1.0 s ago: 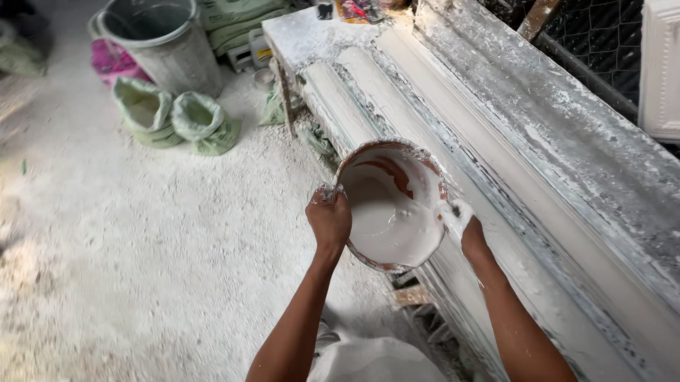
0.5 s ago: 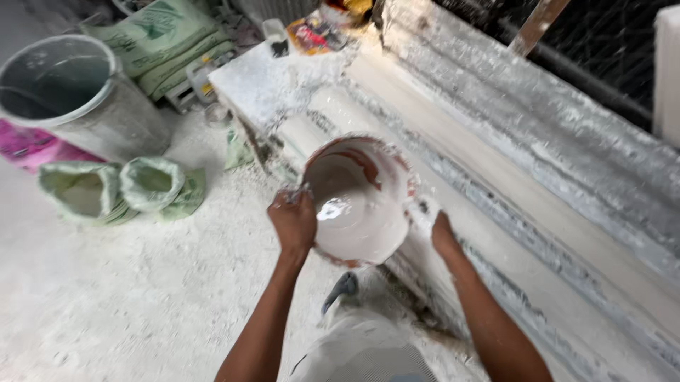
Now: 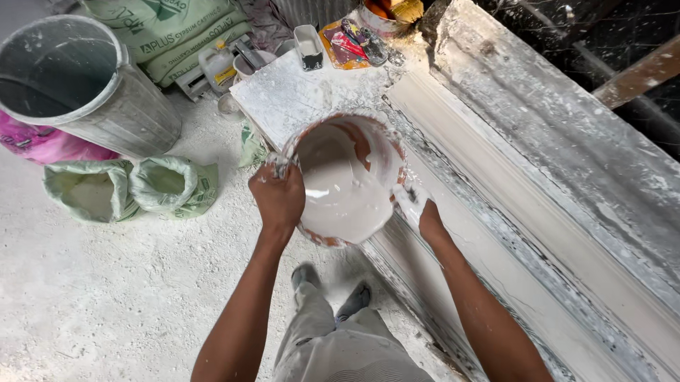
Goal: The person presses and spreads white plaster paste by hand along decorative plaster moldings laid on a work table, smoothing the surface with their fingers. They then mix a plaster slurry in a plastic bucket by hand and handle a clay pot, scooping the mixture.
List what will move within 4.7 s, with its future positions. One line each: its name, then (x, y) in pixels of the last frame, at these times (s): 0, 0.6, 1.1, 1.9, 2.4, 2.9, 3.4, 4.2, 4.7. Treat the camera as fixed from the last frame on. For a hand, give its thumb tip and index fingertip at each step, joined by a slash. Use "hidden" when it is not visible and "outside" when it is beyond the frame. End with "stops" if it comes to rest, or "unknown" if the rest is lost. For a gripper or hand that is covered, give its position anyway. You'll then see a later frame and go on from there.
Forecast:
orange plastic bucket: (342, 179) (319, 113) (318, 113) (327, 114) (348, 125) (408, 196) (522, 315) outside outside
left hand: (292, 167)/(294, 175) (277, 83)/(279, 83) (283, 94)/(285, 92) (294, 107)/(293, 102) (318, 131)/(319, 124) (396, 224)/(400, 220) (523, 381)/outside outside outside
right hand: (396, 188)/(394, 197) (365, 144)/(361, 152) (360, 145)/(357, 152) (363, 148)/(360, 154) (379, 171)/(377, 173) (432, 232)/(431, 234) (537, 337)/(530, 329) outside outside

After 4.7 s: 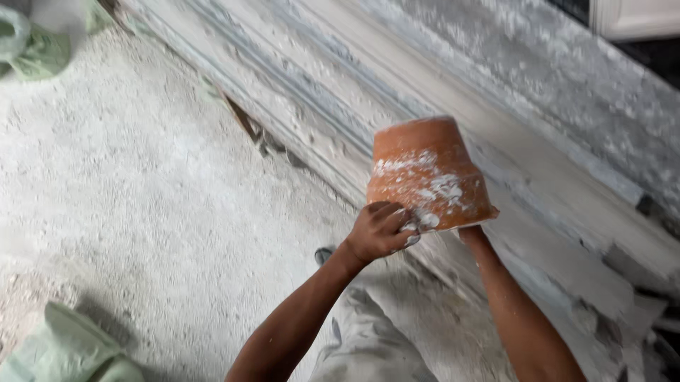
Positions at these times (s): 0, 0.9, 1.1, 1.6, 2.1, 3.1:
orange plastic bucket: (427, 176) (590, 306) (597, 304) (583, 321) outside (451, 381)
left hand: (412, 231)/(411, 231) outside outside outside outside outside
right hand: (447, 181)/(444, 177) (576, 311)/(572, 295) (577, 329)/(579, 322) (576, 305)/(574, 293) (443, 329)/(433, 307) (403, 322)/(391, 320)

